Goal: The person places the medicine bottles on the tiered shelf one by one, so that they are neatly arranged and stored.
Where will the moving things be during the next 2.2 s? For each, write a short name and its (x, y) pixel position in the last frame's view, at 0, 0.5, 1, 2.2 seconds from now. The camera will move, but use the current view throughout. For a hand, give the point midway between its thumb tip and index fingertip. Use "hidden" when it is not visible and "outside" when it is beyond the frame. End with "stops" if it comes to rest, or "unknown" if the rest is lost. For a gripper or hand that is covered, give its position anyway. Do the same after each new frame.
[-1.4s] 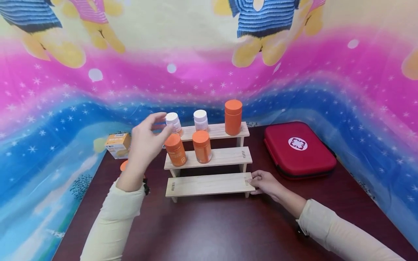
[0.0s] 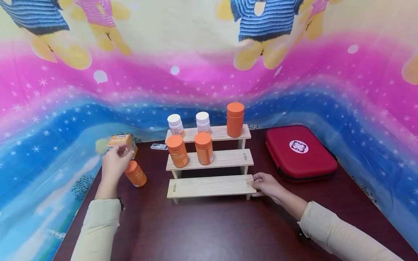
small orange medicine bottle: (136, 174) (136, 174) (139, 175) (190, 142)
left hand: (130, 147) (134, 157) (133, 168) (167, 125)

